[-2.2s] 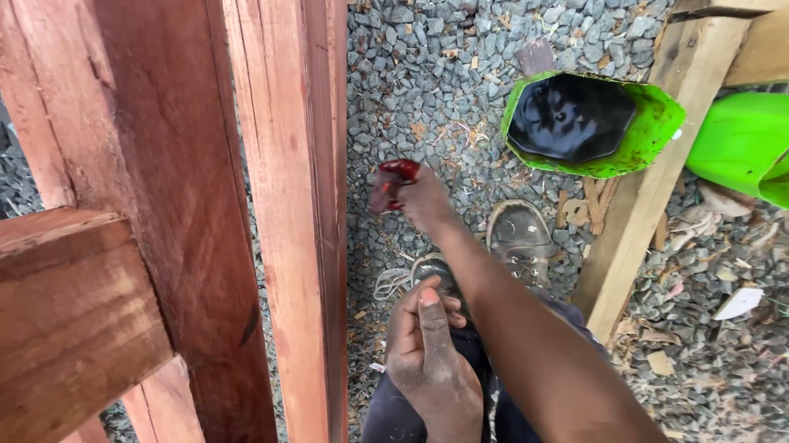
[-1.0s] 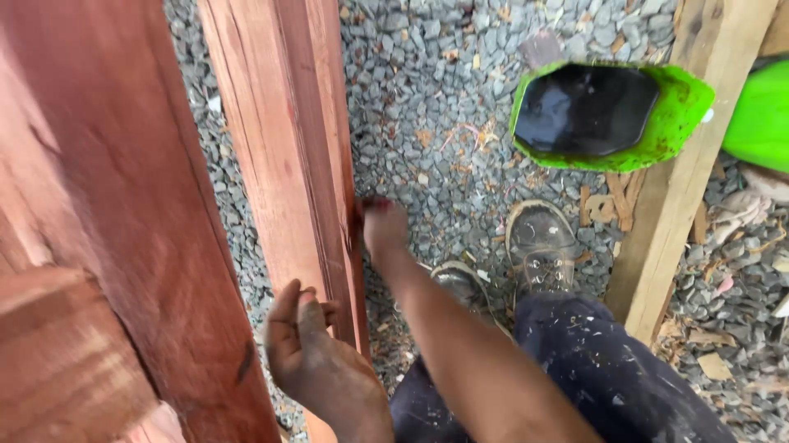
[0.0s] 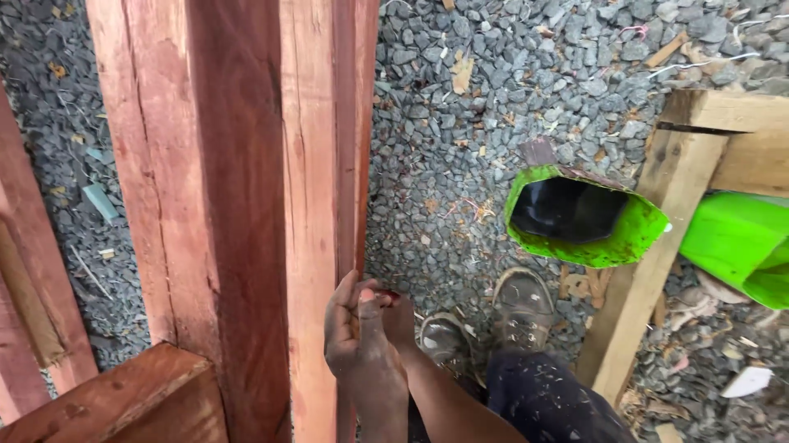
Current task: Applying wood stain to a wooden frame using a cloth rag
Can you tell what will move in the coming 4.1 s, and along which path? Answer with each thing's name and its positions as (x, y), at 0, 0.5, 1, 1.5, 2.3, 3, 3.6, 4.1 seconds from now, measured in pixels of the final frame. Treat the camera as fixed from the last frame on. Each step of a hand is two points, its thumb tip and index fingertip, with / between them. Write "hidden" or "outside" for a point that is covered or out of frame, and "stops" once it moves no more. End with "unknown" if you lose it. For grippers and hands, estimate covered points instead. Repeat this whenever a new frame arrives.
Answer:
stain-soaked cloth rag: (387, 298) (693, 197) (703, 160) outside outside (442, 0) (391, 48) hidden
green plastic container of dark stain: (583, 217) (579, 214) (590, 182) outside outside outside stops
left hand: (366, 295)/(356, 274) (599, 383)/(575, 342) (710, 357)/(659, 304) (748, 19)/(707, 36) outside outside outside outside
right hand: (379, 284)/(380, 289) (643, 230)/(651, 206) (693, 169)/(677, 159) outside outside outside (390, 54)/(384, 64) (395, 47)/(390, 45)

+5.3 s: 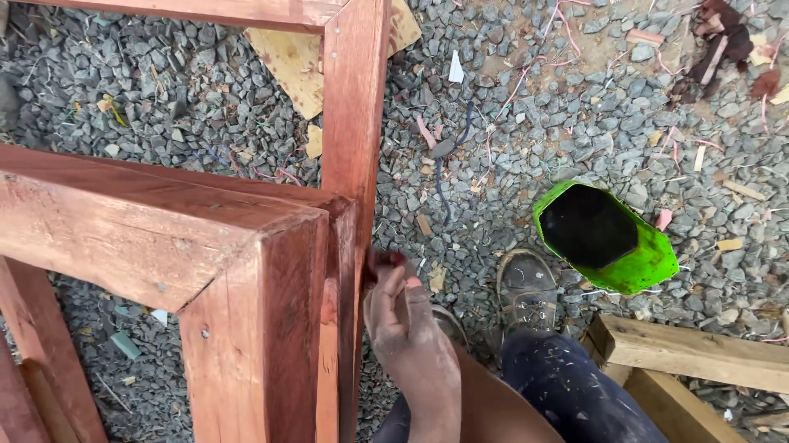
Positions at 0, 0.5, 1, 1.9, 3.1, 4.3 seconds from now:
stain-soaked cloth rag: (382, 261) (575, 243) (583, 215) (584, 238) (586, 226) (596, 115)
left hand: (409, 287)/(405, 274) (552, 313)/(534, 291) (591, 328)/(570, 301) (586, 330)/(572, 309) (607, 337)/(593, 313) (670, 181)/(665, 158)
right hand: (425, 302)/(409, 297) (561, 241)/(553, 229) (586, 243)/(580, 227) (583, 225)/(572, 222) (568, 232)/(588, 237) (571, 133)/(579, 101)

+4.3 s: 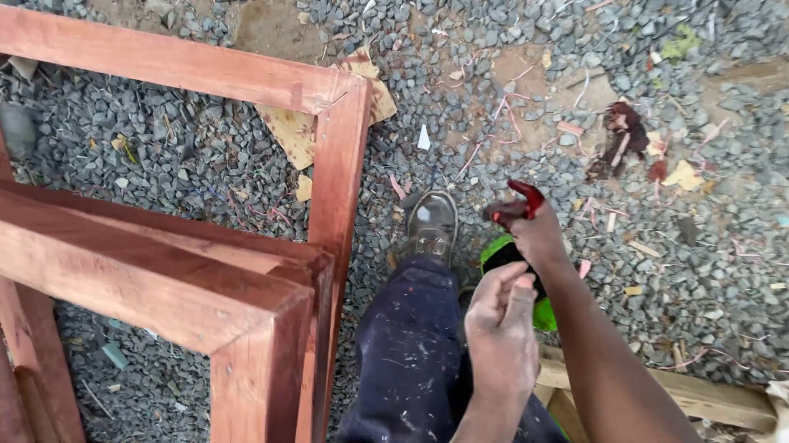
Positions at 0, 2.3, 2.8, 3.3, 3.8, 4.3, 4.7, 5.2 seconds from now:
stain-soaked cloth rag: (512, 209) (372, 153) (380, 71) (386, 247) (524, 307) (329, 342) (332, 286) (335, 263)
right hand: (494, 220)/(501, 197) (359, 142)/(360, 156) (372, 63)/(367, 68) (381, 264)/(383, 262) (521, 319)/(517, 296) (314, 312)/(316, 307) (325, 291)/(315, 294) (323, 267)/(320, 263)

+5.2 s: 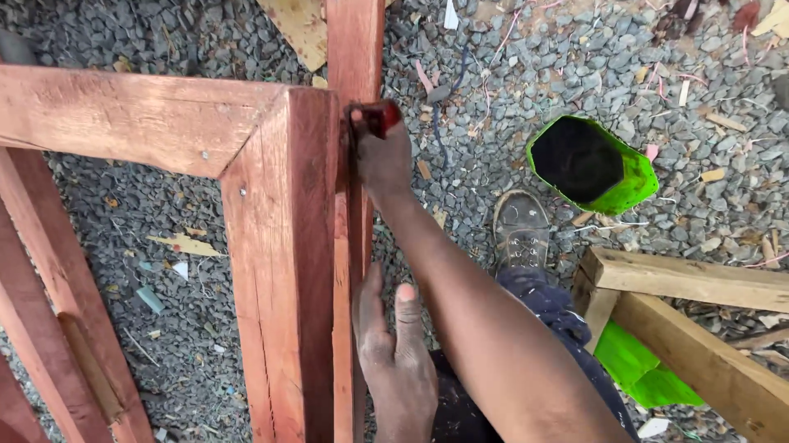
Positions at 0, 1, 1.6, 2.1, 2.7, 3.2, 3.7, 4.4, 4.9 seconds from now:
stain-soaked cloth rag: (369, 121) (439, 291) (647, 196) (634, 250) outside (542, 341) (542, 417) (529, 360) (497, 394)
green plastic container of dark stain: (589, 165) (589, 165) (588, 166) (576, 190) (551, 372) (552, 424) outside outside outside
left hand: (403, 294)/(380, 267) (441, 335)/(444, 313) (549, 320)/(544, 299) (571, 305)/(502, 266) outside/(463, 337) outside/(462, 372) outside/(460, 402) outside/(450, 395) outside/(431, 394)
right hand: (356, 123)/(351, 123) (451, 292)/(441, 291) (635, 188)/(641, 196) (634, 244)/(626, 242) (619, 429)/(617, 409) (535, 384)/(529, 357) (512, 392)/(509, 373) (506, 366)/(504, 373) (477, 405)/(484, 417)

